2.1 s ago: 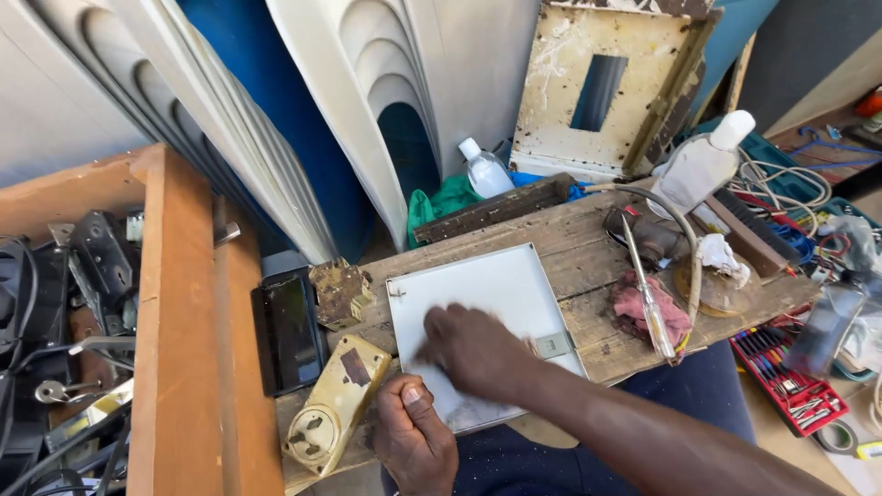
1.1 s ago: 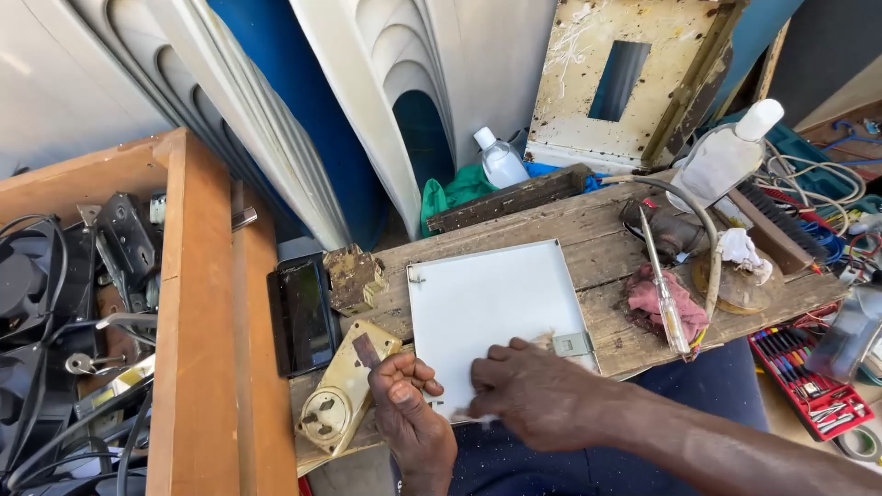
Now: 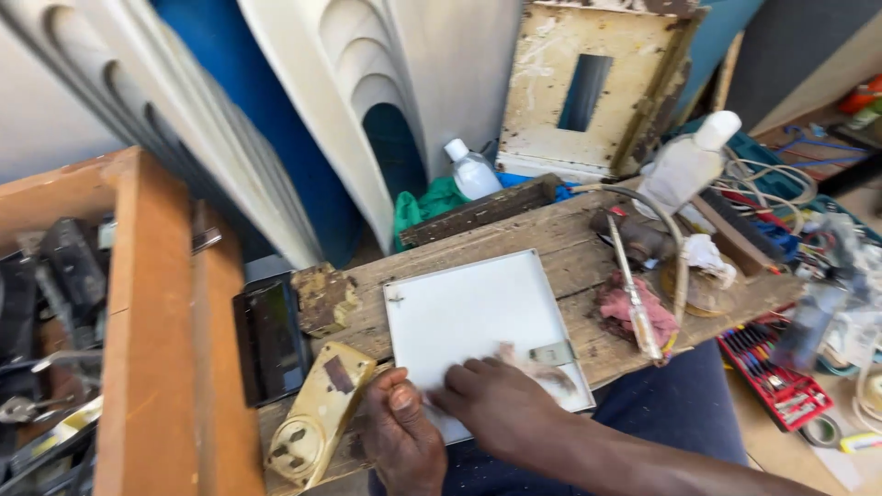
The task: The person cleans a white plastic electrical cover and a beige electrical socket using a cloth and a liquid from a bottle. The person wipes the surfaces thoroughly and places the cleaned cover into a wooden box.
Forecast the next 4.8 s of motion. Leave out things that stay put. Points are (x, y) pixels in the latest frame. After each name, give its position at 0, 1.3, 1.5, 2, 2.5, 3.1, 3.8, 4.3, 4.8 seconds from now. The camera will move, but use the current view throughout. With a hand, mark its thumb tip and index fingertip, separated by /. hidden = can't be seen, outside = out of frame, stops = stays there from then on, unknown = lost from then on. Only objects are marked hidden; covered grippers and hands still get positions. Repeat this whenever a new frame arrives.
white square electrical cover: (482, 342) (478, 347) (481, 345) (487, 350) (477, 355) (492, 347) (506, 367) (506, 364) (502, 377)
frayed white cloth: (531, 365) (519, 424) (500, 428) (585, 422) (583, 436) (479, 436) (531, 372) (488, 324) (549, 379)
left hand: (398, 392)/(403, 374) (410, 386)/(405, 371) (412, 387)/(404, 368) (408, 376)/(383, 361) (409, 355)/(384, 337) (426, 370)/(396, 325) (438, 385)/(409, 336) (441, 391)/(420, 338) (429, 380)/(417, 348)
right hand: (457, 412)/(441, 398) (473, 354)/(463, 333) (500, 425)/(492, 422) (590, 389)/(581, 376) (562, 402)/(557, 380) (485, 441)/(470, 418) (545, 300)/(540, 282) (478, 302)/(467, 272) (558, 326)/(536, 289)

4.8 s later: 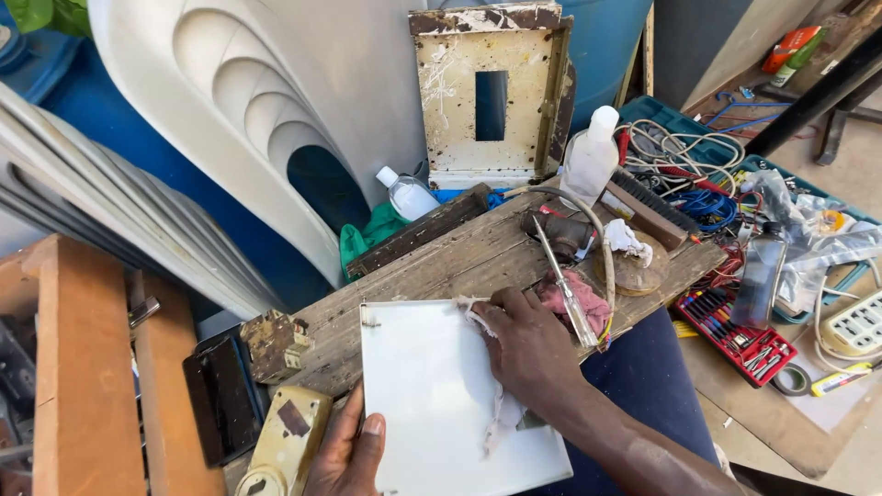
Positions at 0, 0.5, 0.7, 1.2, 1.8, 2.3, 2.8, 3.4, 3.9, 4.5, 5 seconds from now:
white square electrical cover: (452, 400) (408, 409) (412, 407) (423, 367) (393, 347) (364, 360) (361, 339) (351, 363) (353, 373) (342, 393) (355, 374)
frayed white cloth: (499, 393) (460, 460) (501, 436) (535, 382) (512, 229) (377, 294) (347, 338) (352, 439) (378, 457) (367, 317) (331, 302)
left hand: (378, 417)/(368, 386) (338, 447)/(322, 395) (356, 449)/(301, 386) (444, 409)/(428, 311) (276, 291)/(317, 292) (225, 332)/(287, 318) (201, 336)/(284, 326) (168, 365)/(254, 395) (166, 383)/(260, 352) (187, 395)/(269, 353) (181, 385)/(266, 345)
right hand: (500, 340)/(475, 307) (470, 467)/(457, 451) (448, 478)/(435, 476) (531, 407)/(503, 387) (487, 198)/(494, 173) (366, 241)/(358, 234) (339, 349)/(351, 338) (392, 451)/(402, 446) (343, 370)/(328, 354) (378, 253)/(367, 228) (348, 354)/(335, 335)

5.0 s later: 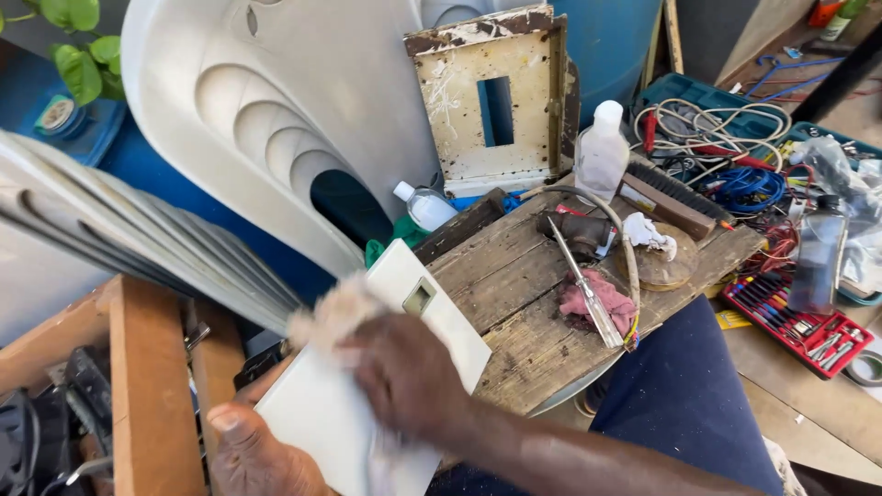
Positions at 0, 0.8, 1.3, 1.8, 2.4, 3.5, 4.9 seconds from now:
white square electrical cover: (369, 386) (357, 399) (368, 404) (318, 360) (298, 386) (398, 272) (448, 241)
frayed white cloth: (345, 320) (408, 340) (390, 248) (392, 430) (423, 272) (454, 431) (442, 423)
left hand: (213, 406)/(291, 363) (219, 407)/(298, 361) (233, 412)/(308, 370) (97, 484)/(211, 387) outside/(185, 391) (453, 448)/(461, 448) (434, 405)/(437, 388)
right hand: (362, 368)/(353, 349) (409, 380)/(390, 361) (408, 321)/(415, 252) (413, 418)/(386, 398) (408, 374)/(396, 301) (463, 354)/(458, 320) (468, 375)/(516, 398)

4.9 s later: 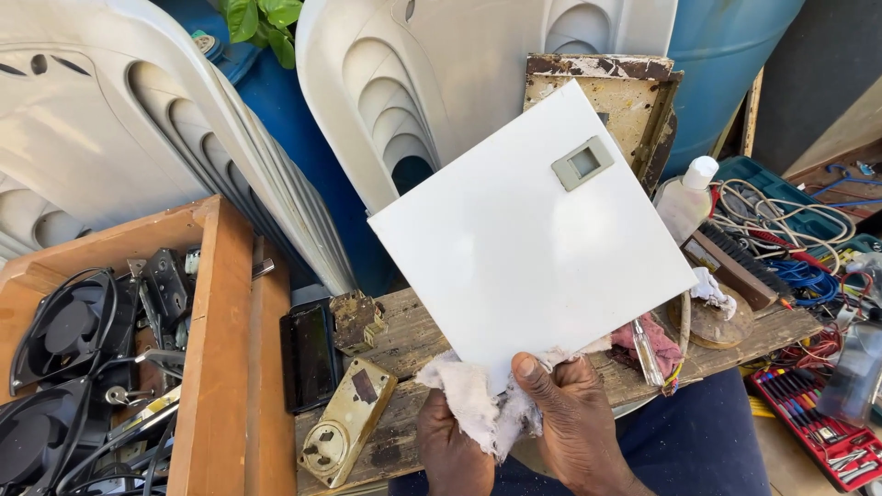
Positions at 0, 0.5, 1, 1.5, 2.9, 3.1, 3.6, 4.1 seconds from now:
white square electrical cover: (533, 237) (546, 235) (484, 264) (467, 278) (591, 341) (595, 338) (584, 354) (577, 350)
frayed white cloth: (485, 400) (475, 402) (482, 400) (471, 404) (457, 428) (481, 437) (454, 407) (443, 409)
left hand: (483, 381)/(483, 369) (455, 370)/(485, 345) (463, 375)/(454, 351) (448, 378)/(440, 353) (442, 413)/(443, 394) (462, 398)/(443, 366) (430, 369)/(443, 376) (398, 366)/(424, 360)
right hand: (523, 362)/(561, 396) (540, 353)/(591, 393) (499, 381)/(547, 421) (510, 391)/(498, 364) (737, 308)/(705, 308) (739, 320)/(714, 308) (718, 343)/(688, 338) (712, 336)/(684, 350)

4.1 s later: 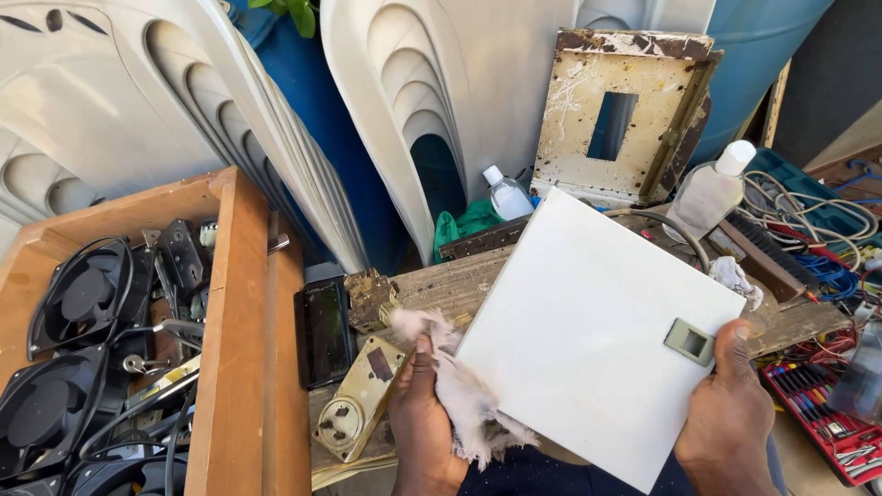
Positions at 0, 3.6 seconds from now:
white square electrical cover: (599, 338) (162, 280)
frayed white cloth: (462, 393) (541, 409)
left hand: (417, 348)/(442, 343) (557, 425)/(543, 415)
right hand: (740, 329)/(708, 342) (586, 439)/(577, 399)

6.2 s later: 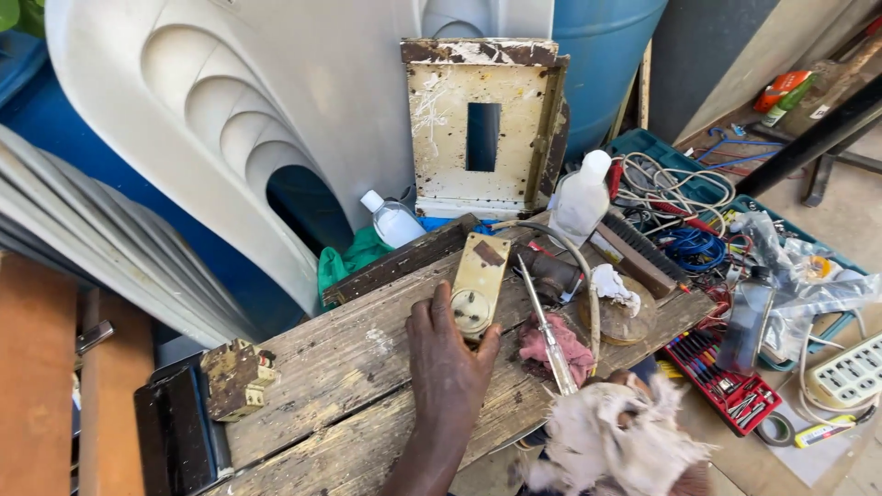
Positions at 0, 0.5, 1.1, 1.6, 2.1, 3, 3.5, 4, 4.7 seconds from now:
frayed white cloth: hidden hidden (368, 457) (373, 447) (304, 468) outside stops
clear-handled tester screwdriver: (549, 333) (549, 333) (549, 333) (537, 297) (517, 325) (517, 325) (517, 325) (517, 325) hidden
dirty pink rag: (555, 349) (555, 349) (555, 349) (555, 349) (560, 336) (613, 363) (518, 409) (486, 400) (453, 370)
dirty brown circuit breaker: (237, 379) (237, 379) (237, 379) (237, 379) (237, 379) (272, 371) (415, 368) stops
left hand: (496, 326)/(441, 283) (516, 330)/(460, 287) (335, 451)/(336, 403) (365, 459)/(357, 417) (289, 482)/(260, 447) (286, 412)/(236, 310) (438, 420)/(376, 311) (333, 454)/(322, 402) (425, 428)/(347, 336)

